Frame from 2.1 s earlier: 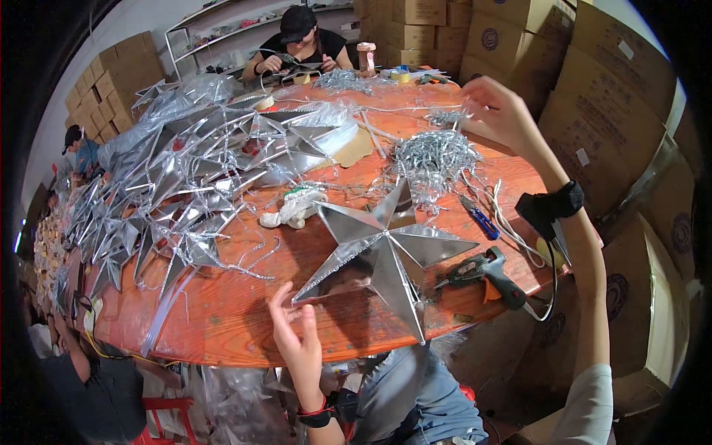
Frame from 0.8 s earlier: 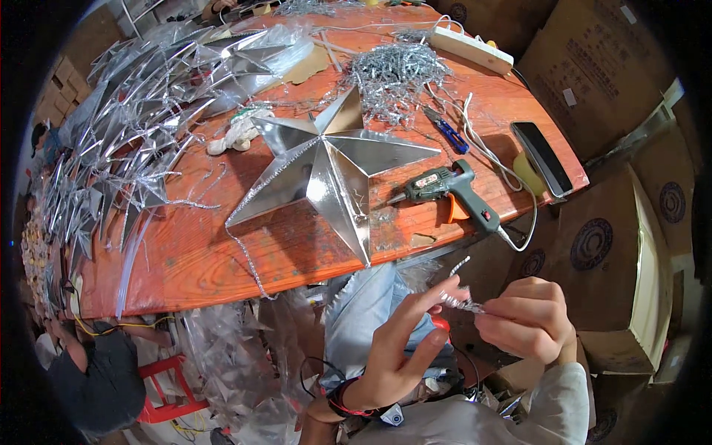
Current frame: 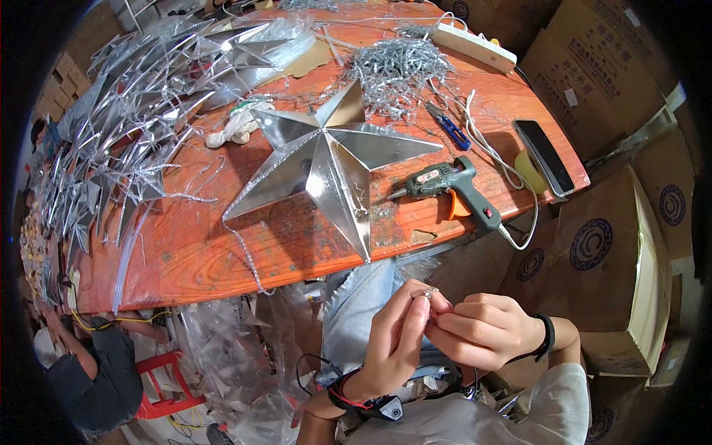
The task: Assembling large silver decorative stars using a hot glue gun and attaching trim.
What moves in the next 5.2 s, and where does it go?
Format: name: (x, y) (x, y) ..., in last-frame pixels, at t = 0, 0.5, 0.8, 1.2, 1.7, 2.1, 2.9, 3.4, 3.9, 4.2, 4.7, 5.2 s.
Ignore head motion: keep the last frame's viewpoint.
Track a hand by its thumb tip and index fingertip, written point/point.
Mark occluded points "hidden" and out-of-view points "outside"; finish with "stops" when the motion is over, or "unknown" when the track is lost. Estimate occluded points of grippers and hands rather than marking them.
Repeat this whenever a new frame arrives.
silver beaded trim strip: (426, 295) (427, 307) (431, 308) (422, 301) (379, 229) (377, 227) (374, 227) (375, 223) (367, 229) stops
left hand: (425, 300)/(441, 303) (426, 313)/(427, 311) (427, 316)/(430, 315) (424, 325)/(421, 318) (413, 337)/(408, 341) (417, 334)/(413, 339) (416, 329)/(417, 334) (417, 329)/(418, 335) (407, 345)/(409, 346) (402, 343)/(406, 344) stops
right hand: (451, 340)/(438, 333) (440, 320)/(438, 296) (444, 317)/(440, 300) (440, 284)/(432, 270) (347, 135)/(345, 125) (345, 140)/(340, 129) (358, 147)/(340, 128) (363, 155)/(342, 129) (367, 171)/(339, 131) (367, 172)/(338, 132) (367, 173)/(342, 135) (362, 169)/(337, 132)

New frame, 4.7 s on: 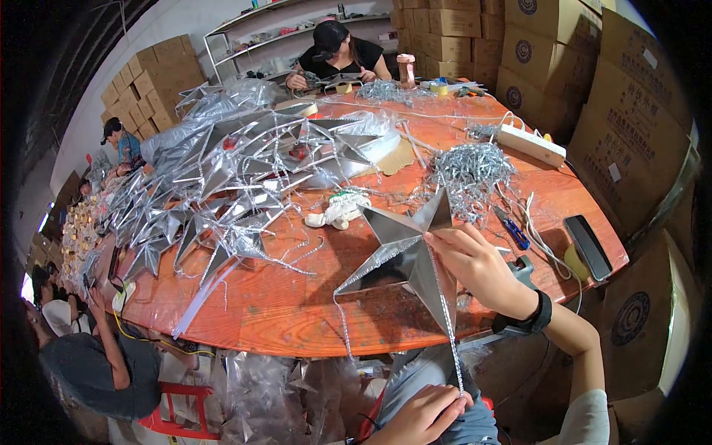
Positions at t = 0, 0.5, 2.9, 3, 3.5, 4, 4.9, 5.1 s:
silver beaded trim strip: (447, 315) (446, 315) (447, 292) stops
left hand: (465, 404)/(465, 406) (461, 403)/(463, 405) (413, 397)/(411, 393) (428, 389)/(424, 387) (424, 370)/(416, 364) (453, 347)/(450, 334) (457, 361)/(454, 352) (451, 357)/(446, 349)
right hand: (450, 269)/(435, 237) (447, 266)/(432, 235) (510, 267)/(513, 246) (496, 272)/(499, 247) (478, 254)/(484, 237) (483, 255)/(495, 237) (495, 280)/(493, 290) (495, 280)/(494, 281)

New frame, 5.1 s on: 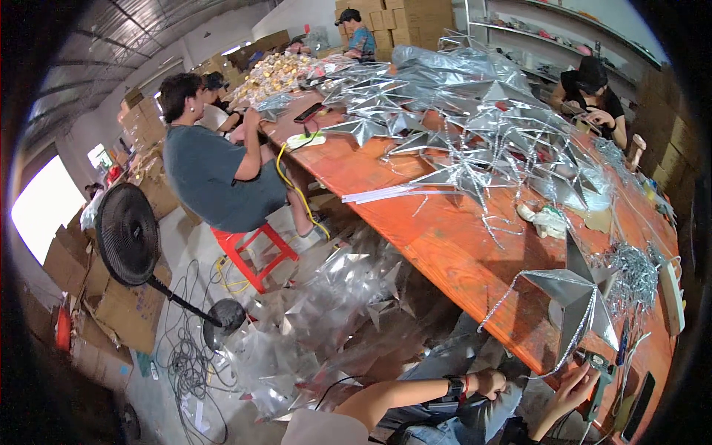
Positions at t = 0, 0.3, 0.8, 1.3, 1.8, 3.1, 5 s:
left hand: (491, 400)/(494, 392) (488, 393)/(489, 385) (471, 406)/(473, 406) (462, 412)/(462, 408) (477, 403)/(474, 398) outside unknown
right hand: (585, 367)/(583, 368) (580, 371)/(588, 364) (572, 371)/(573, 370) (561, 365)/(559, 376) (561, 349)/(564, 353) (548, 354)/(558, 348) (573, 383)/(566, 386)

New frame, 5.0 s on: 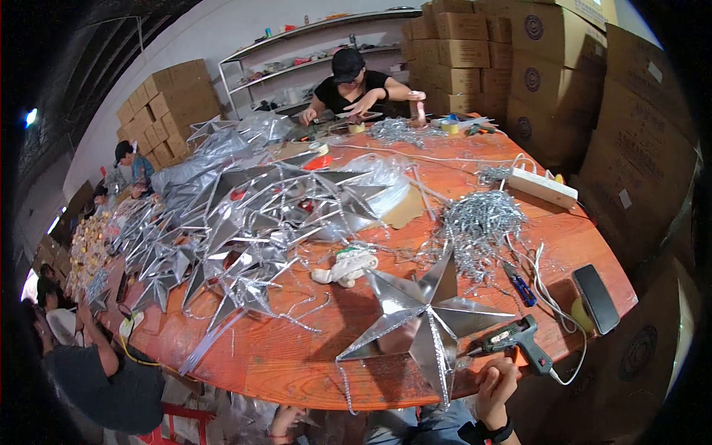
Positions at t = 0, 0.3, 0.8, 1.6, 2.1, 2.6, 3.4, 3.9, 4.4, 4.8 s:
large silver star: (427, 311) (427, 311) (427, 311) (427, 311) (427, 311) (427, 311) (427, 311) (427, 311) (427, 311) (411, 307)
dark green hot glue gun: (518, 337) (518, 337) (518, 337) (518, 337) (518, 337) (518, 337) (518, 337) (518, 337) (518, 337) (542, 340)
silver beaded trim strip: (441, 360) (441, 360) (441, 360) (441, 360) (441, 360) (441, 360) (441, 360) (441, 360) (441, 360) (402, 361)
right hand: (490, 368)/(488, 371) (491, 356)/(493, 356) (493, 358)/(491, 358) (489, 356)/(490, 349) (498, 362)/(494, 362) (532, 356)/(523, 352) (517, 322)/(518, 320) (555, 339)/(550, 353) (522, 353)/(538, 340) (543, 363)/(563, 337)

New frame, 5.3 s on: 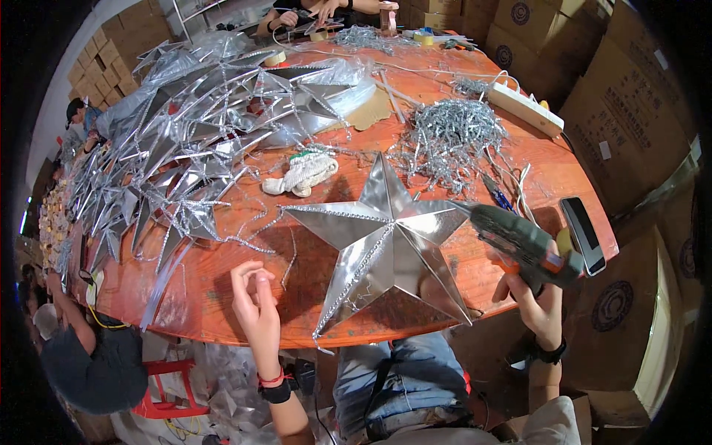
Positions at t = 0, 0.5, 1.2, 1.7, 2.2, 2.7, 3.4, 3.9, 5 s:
dark green hot glue gun: (521, 243) (489, 238) (509, 257) (523, 286) (538, 298) (549, 327) (551, 313) (511, 247) (509, 249)
silver beaded trim strip: (355, 278) (355, 278) (355, 278) (355, 278) (355, 278) (355, 278) (355, 278) (355, 278) (327, 250)
left hand: (259, 276)/(262, 268) (261, 273)/(268, 266) (264, 275)/(273, 270) (261, 274)/(270, 268) (260, 276)/(269, 269) (255, 273)/(265, 266) (254, 272)/(264, 265) (347, 347)/(280, 313) (247, 289)/(248, 263)
right hand: (507, 281)/(519, 248) (487, 274)/(498, 249) (506, 290)/(513, 270) (520, 318)/(535, 275) (531, 328)/(544, 287) (546, 356)/(554, 323) (544, 344)/(554, 310) (519, 261)/(528, 252) (482, 176)/(485, 172)

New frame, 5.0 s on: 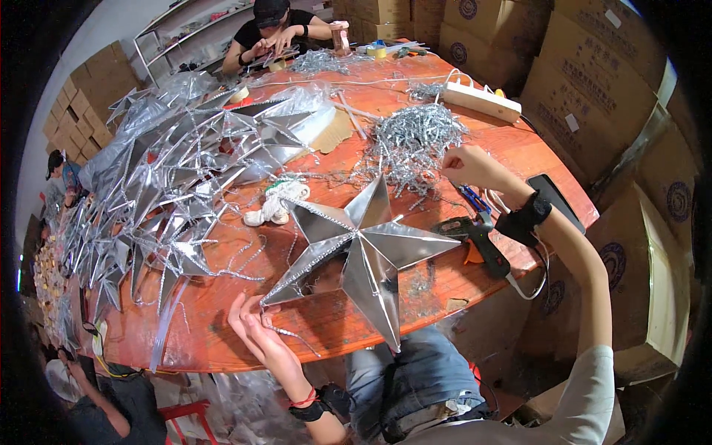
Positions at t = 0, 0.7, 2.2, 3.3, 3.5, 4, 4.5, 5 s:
silver beaded trim strip: (444, 162) (438, 133) (460, 366) (435, 369) (434, 360) (451, 361) (454, 358) (447, 365)
left hand: (242, 317)/(239, 294) (249, 314)/(242, 297) (451, 384)/(444, 377) (353, 398)/(360, 397) (357, 386)/(364, 380) (455, 405)/(446, 348) (450, 368)/(446, 364) (440, 372)/(439, 369)
right hand: (442, 175)/(445, 171) (457, 118)/(457, 116) (493, 352)/(492, 343) (514, 322)/(514, 317) (511, 326)/(508, 321) (470, 371)/(465, 364) (466, 359)/(461, 349) (457, 369)/(452, 358)

